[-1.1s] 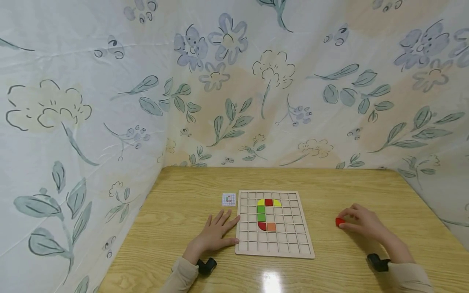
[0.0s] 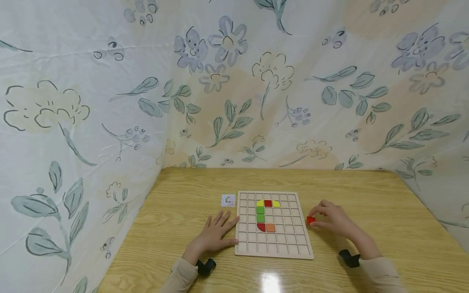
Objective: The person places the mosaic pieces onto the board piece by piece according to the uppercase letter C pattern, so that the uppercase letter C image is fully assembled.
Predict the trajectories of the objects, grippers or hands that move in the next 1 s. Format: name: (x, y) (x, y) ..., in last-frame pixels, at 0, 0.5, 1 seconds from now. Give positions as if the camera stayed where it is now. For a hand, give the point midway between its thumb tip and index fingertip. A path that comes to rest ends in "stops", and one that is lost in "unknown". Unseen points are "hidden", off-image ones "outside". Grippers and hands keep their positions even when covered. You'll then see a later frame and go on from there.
red quarter-circle mosaic piece: (311, 221) (297, 224) hidden
right hand: (312, 223) (298, 226) unknown

